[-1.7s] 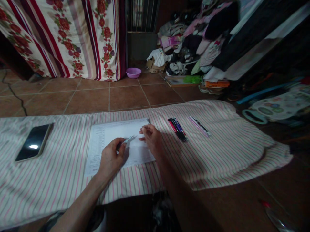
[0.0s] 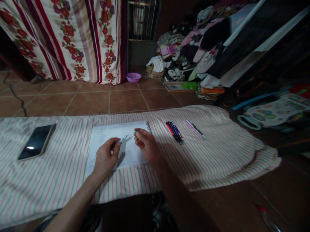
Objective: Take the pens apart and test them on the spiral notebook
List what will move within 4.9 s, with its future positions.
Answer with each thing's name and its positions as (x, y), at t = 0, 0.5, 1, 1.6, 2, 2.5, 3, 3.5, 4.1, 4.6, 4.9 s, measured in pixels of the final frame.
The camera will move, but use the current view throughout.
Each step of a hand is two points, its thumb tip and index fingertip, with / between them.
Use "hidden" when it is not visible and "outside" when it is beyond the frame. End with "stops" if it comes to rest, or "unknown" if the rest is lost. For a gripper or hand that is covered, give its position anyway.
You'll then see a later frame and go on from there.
left hand: (120, 143)/(121, 143) (119, 144)/(119, 142) (119, 145)/(120, 143) (118, 144)/(119, 142) (117, 143)/(118, 141) (116, 143)/(116, 141) stops
right hand: (137, 133)/(135, 131) (133, 134)/(131, 131) (133, 133)/(132, 130) (132, 134)/(133, 128) (132, 135)/(131, 130) (131, 137)/(129, 135) (132, 133)/(133, 130) (134, 133)/(136, 130) (135, 130)/(136, 130) (131, 132)/(134, 131) (128, 133)/(129, 132)

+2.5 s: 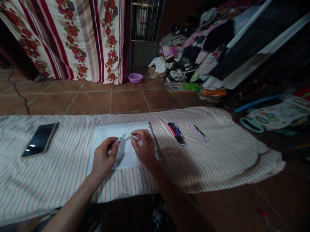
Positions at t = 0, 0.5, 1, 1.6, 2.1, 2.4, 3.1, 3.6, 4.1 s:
right hand: (133, 137)/(132, 136) (135, 134)/(136, 130) (137, 133)/(139, 131) (138, 130)/(139, 131) (134, 132)/(136, 132) (131, 134)/(132, 132) (131, 137)/(128, 135) (131, 138)/(127, 137) (130, 139)/(126, 139)

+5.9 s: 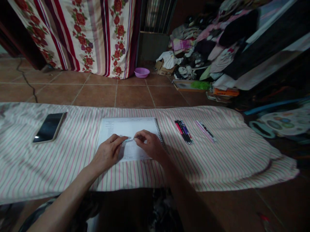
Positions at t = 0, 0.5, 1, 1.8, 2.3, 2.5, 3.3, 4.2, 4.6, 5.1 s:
left hand: (120, 145)/(128, 138) (124, 147)/(126, 144) (125, 146)/(127, 145) (125, 144)/(127, 143) (129, 141)/(130, 146) (129, 142)/(130, 145) (128, 140)/(129, 143) (128, 140)/(130, 140) stops
right hand: (137, 140)/(135, 140) (135, 143)/(133, 143) (134, 144)/(132, 144) (133, 142)/(131, 139) (132, 139)/(132, 136) (132, 138)/(132, 136) (132, 137)/(131, 135) (132, 136)/(131, 135) (132, 137)/(130, 132) (135, 134)/(133, 131)

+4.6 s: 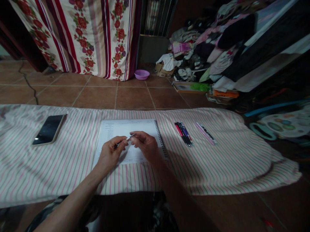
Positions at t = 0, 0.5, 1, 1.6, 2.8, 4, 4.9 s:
right hand: (132, 139)/(130, 134) (134, 137)/(132, 133) (135, 137)/(133, 133) (133, 138)/(132, 133) (132, 138)/(130, 136) (151, 131)/(149, 128) (152, 138)/(149, 136)

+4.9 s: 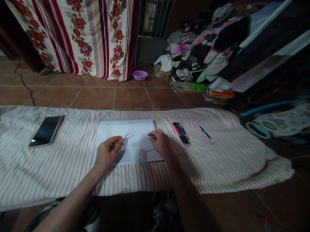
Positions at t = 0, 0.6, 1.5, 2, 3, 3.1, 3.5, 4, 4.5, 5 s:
light blue and white pen: (122, 139) (123, 140) (126, 141) stops
left hand: (123, 141)/(122, 140) (124, 141)/(124, 141) (126, 143)/(127, 142) (127, 143)/(128, 142) (126, 144)/(128, 142) stops
right hand: (151, 138)/(148, 136) (142, 134)/(140, 130) (139, 135)/(137, 132) (137, 137)/(135, 134) (135, 139)/(133, 135) (135, 139)/(133, 136) (134, 139)/(132, 136) (134, 140)/(132, 137) (134, 139)/(132, 134) (133, 140)/(133, 138)

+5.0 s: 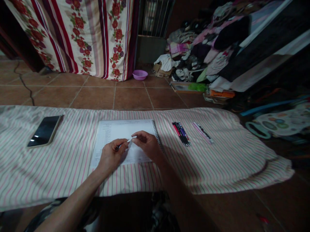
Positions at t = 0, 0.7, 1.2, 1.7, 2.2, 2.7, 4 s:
left hand: (127, 143)/(129, 143) (127, 143)/(128, 143) (124, 141)/(124, 141) (126, 143)/(128, 142) (126, 142)/(127, 142) (125, 141)/(125, 141) (123, 141)/(123, 140)
right hand: (132, 140)/(132, 138) (133, 138)/(132, 132) (152, 126)/(150, 126) (135, 136)/(133, 137) (142, 131)/(138, 131) (146, 137)/(143, 138) (155, 134)/(154, 134)

